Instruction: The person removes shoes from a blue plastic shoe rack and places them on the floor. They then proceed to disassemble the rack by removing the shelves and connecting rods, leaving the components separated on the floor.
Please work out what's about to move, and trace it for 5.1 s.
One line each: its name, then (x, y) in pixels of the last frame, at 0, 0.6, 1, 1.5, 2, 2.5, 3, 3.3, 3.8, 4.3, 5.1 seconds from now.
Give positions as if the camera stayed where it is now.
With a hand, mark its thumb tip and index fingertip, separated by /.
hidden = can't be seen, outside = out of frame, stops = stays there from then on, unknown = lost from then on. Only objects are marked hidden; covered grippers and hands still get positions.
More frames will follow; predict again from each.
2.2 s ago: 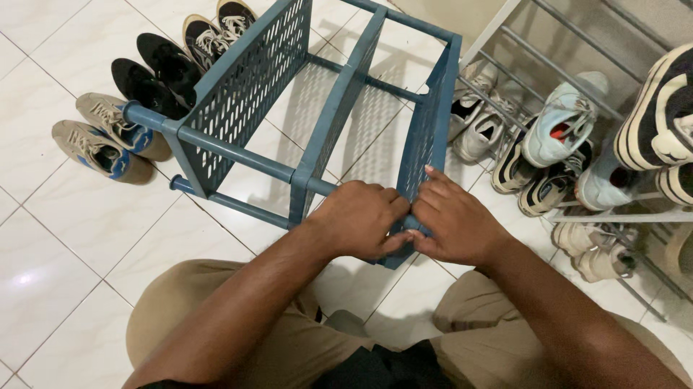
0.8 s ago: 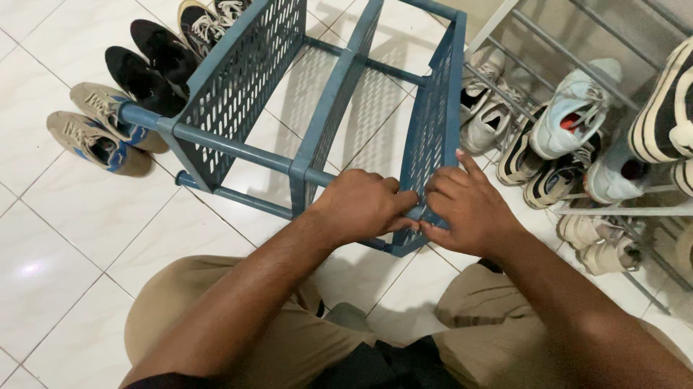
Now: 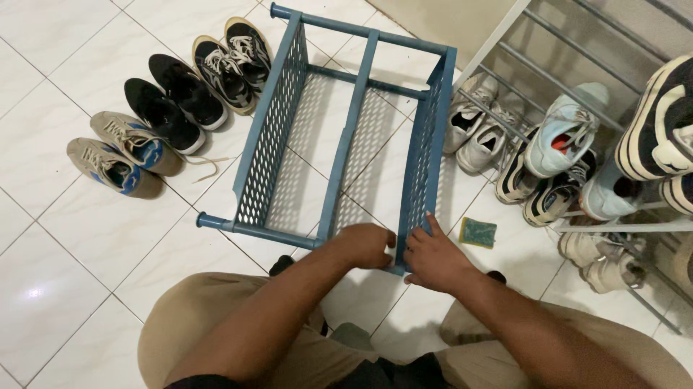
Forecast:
blue plastic shoe rack frame: (325, 143) (331, 144) (321, 159) (300, 107) (310, 109) (322, 78) (349, 12) (381, 18) (331, 41) (304, 93) (285, 110)
blue perforated shelf panel: (427, 157) (428, 164) (421, 177) (410, 159) (396, 190) (405, 181) (433, 124) (484, 111) (476, 114) (438, 171) (398, 194)
blue connecting rod: (395, 90) (400, 84) (401, 86) (422, 16) (449, 61) (499, 22) outside outside (489, 0) (436, 92) (386, 134)
left hand: (390, 258)/(392, 240) (348, 184)/(336, 176) (328, 193)/(316, 193) (299, 191)/(288, 191) (284, 198)/(280, 189) (271, 167)/(263, 162) (298, 95)/(276, 77) (308, 80)/(314, 85) (235, 124)/(236, 115) (256, 138)/(185, 123) (215, 157)/(189, 136)
right hand: (411, 284)/(416, 260) (417, 217)/(434, 192) (427, 193)/(453, 164) (463, 93)/(517, 46) (478, 93)/(498, 75) (493, 89)/(506, 109) (494, 112)/(510, 118) (437, 143)/(465, 149) (398, 177)/(414, 171) (350, 242)/(375, 244) (406, 178)/(429, 171)

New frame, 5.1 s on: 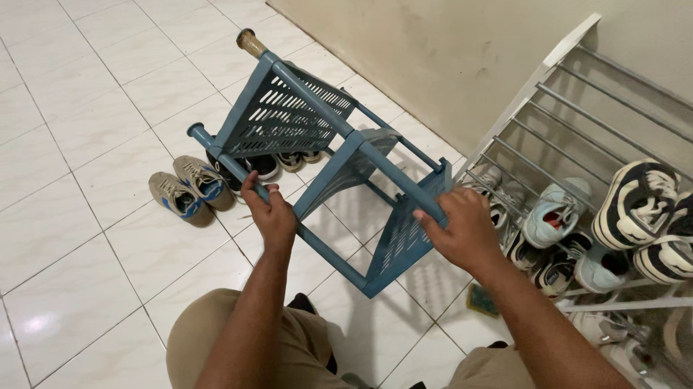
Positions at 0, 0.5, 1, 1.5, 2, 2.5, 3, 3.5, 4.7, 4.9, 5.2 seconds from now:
blue plastic shoe rack frame: (330, 157) (324, 154) (321, 151) (334, 160) (332, 172) (337, 169) (334, 162) (332, 162) (338, 150) (334, 143) (336, 137)
blue perforated shelf panel: (409, 229) (404, 225) (413, 217) (418, 208) (424, 197) (427, 197) (427, 184) (430, 182) (448, 176) (452, 172) (454, 165)
blue connecting rod: (403, 182) (396, 183) (406, 176) (398, 187) (375, 211) (373, 222) (376, 219) (378, 215) (411, 160) (413, 142) (419, 130)
left hand: (270, 186)/(255, 170) (255, 188)/(245, 177) (262, 191)/(251, 180) (288, 200)/(277, 189) (395, 245)/(400, 213) (414, 253)/(403, 235) (423, 246)/(412, 226) (428, 244)/(408, 222) (420, 261)/(417, 249) (421, 255)/(415, 240) (423, 248)/(418, 234)
right hand: (416, 215)/(435, 212) (410, 213)/(425, 208) (424, 208)/(439, 203) (415, 211)/(430, 205) (405, 238)/(412, 220) (420, 257)/(422, 230) (428, 251)/(430, 225) (432, 247)/(432, 221) (463, 185)/(469, 156) (456, 194)/(492, 174) (431, 221)/(455, 202)

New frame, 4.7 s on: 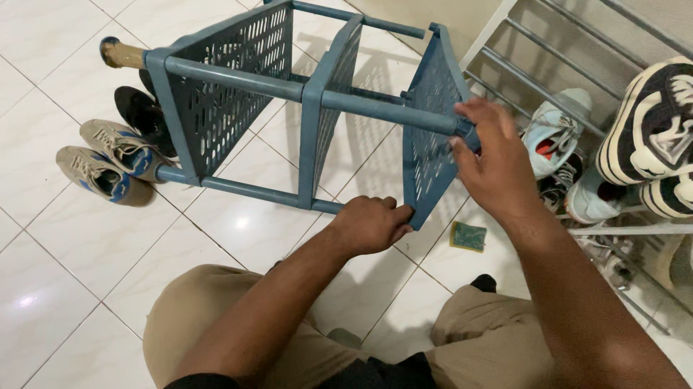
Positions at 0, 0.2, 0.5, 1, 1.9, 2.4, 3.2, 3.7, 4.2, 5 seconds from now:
blue plastic shoe rack frame: (292, 110) (287, 98) (288, 91) (288, 89) (288, 78) (283, 80) (290, 81) (286, 83) (282, 84) (307, 138)
blue perforated shelf panel: (435, 130) (438, 121) (441, 113) (440, 108) (444, 110) (446, 112) (454, 109) (467, 109) (519, 96) (481, 76)
blue connecting rod: (388, 112) (388, 86) (394, 69) (396, 66) (399, 43) (393, 43) (402, 42) (394, 49) (385, 61) (381, 209)
left hand: (408, 230)/(403, 216) (408, 225)/(400, 207) (410, 218)/(403, 201) (416, 216)/(412, 197) (412, 208)/(401, 188) (413, 210)/(392, 192) (385, 195)/(375, 178) (374, 203)/(346, 189) (369, 208)/(340, 194) (366, 241)/(363, 239)
right hand: (456, 143)/(463, 104) (447, 154)/(490, 122) (417, 186)/(443, 158) (424, 185)/(449, 162) (425, 207)/(421, 177) (422, 202)/(428, 190) (437, 199)/(438, 190) (442, 214)/(444, 191) (469, 231)/(474, 206) (459, 222)/(462, 203)

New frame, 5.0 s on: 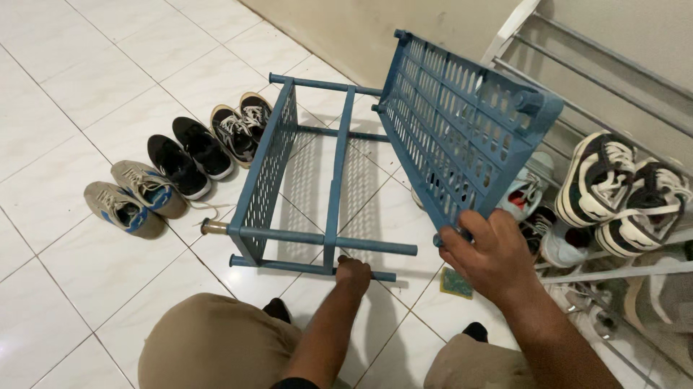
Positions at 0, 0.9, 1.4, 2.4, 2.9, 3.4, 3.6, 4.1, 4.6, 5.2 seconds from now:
blue plastic shoe rack frame: (311, 178) (314, 178) (318, 165) (318, 165) (318, 165) (318, 165) (318, 165) (318, 165) (323, 177) (334, 190)
blue perforated shelf panel: (460, 132) (415, 95) (418, 116) (143, 154) (117, 214) (139, 186) (158, 191) (150, 187) (170, 214) (170, 214)
blue connecting rod: (377, 246) (374, 271) (373, 250) (373, 250) (373, 250) (373, 250) (373, 250) (379, 253) (385, 256) (416, 273)
left hand: (362, 277)/(359, 275) (398, 292)/(395, 287) (369, 173)/(396, 192) (162, 225)/(156, 211) (134, 281)/(132, 270) (160, 252)/(158, 243) (161, 255)/(157, 248) (183, 221)/(147, 210) (330, 231)/(328, 224) (366, 284)/(355, 268)
right hand: (446, 252)/(448, 234) (424, 228)/(424, 211) (410, 232)/(421, 218) (269, 209)/(272, 186) (224, 243)/(226, 226) (229, 248)/(230, 226) (235, 242)/(236, 223) (298, 212)/(299, 204) (384, 262)/(383, 241) (416, 278)/(409, 273)

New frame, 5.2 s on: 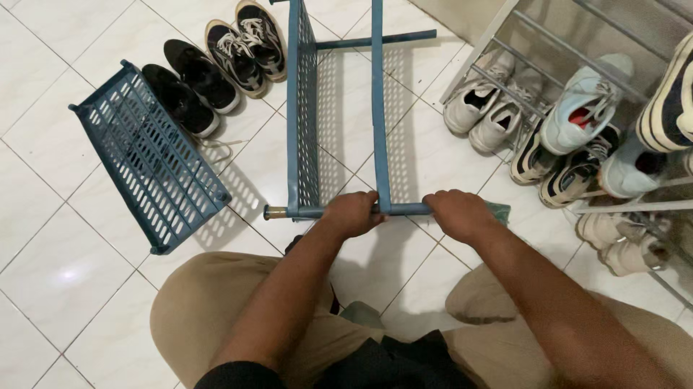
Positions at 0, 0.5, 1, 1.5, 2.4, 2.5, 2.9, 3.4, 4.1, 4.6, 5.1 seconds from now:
blue plastic shoe rack frame: (344, 117) (355, 116) (350, 111) (346, 109) (346, 102) (346, 102) (345, 102) (346, 101) (346, 104) (351, 108) (352, 113)
blue connecting rod: (439, 209) (455, 202) (457, 195) (459, 187) (458, 184) (457, 181) (457, 181) (459, 178) (463, 175) (491, 167) (444, 170)
left hand: (384, 220)/(372, 204) (403, 217)/(383, 204) (401, 211)/(383, 199) (400, 207)/(382, 193) (404, 201)/(378, 186) (404, 200)/(376, 184) (404, 199)/(378, 184) (404, 197)/(377, 182) (404, 199)/(379, 183) (399, 209)/(386, 198) (407, 191)/(397, 188)
right hand: (439, 213)/(431, 208) (418, 214)/(416, 204) (412, 208)/(420, 198) (413, 191)/(424, 187) (423, 196)/(446, 185) (424, 194)/(447, 183) (425, 193)/(444, 183) (421, 189)/(431, 176) (427, 190)/(438, 176) (460, 185)/(465, 173) (436, 180)/(442, 162)

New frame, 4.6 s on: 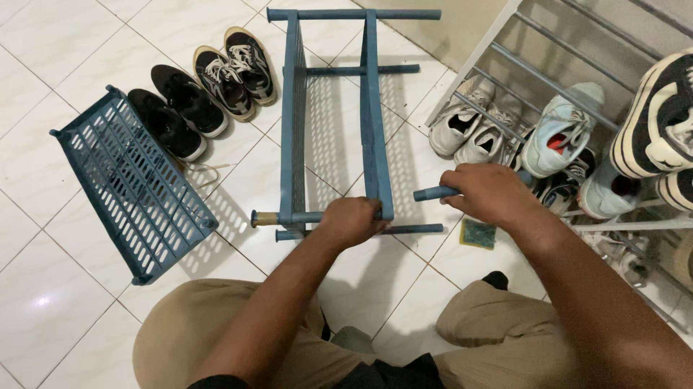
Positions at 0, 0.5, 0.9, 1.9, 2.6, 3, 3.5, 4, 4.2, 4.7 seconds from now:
blue plastic shoe rack frame: (336, 132) (337, 135) (342, 125) (342, 125) (342, 125) (347, 136) (335, 130) (335, 140) (337, 136) (346, 92)
blue connecting rod: (472, 186) (428, 189) (347, 168) hidden (230, 183) stops
left hand: (386, 229)/(373, 218) (393, 211)/(383, 207) (330, 152)/(333, 164) (204, 114)/(200, 120) (312, 128)/(301, 123) (405, 183)/(375, 174) (391, 185)/(379, 174) (385, 225)/(377, 211) (379, 234)/(373, 222) (369, 204)/(361, 190)
right hand: (444, 204)/(447, 192) (421, 199)/(425, 181) (355, 193)/(356, 175) (263, 175)/(273, 166) (424, 197)/(427, 184) (432, 245)/(430, 226) (458, 213)/(455, 188) (444, 88)/(457, 29) (441, 27)/outside outside

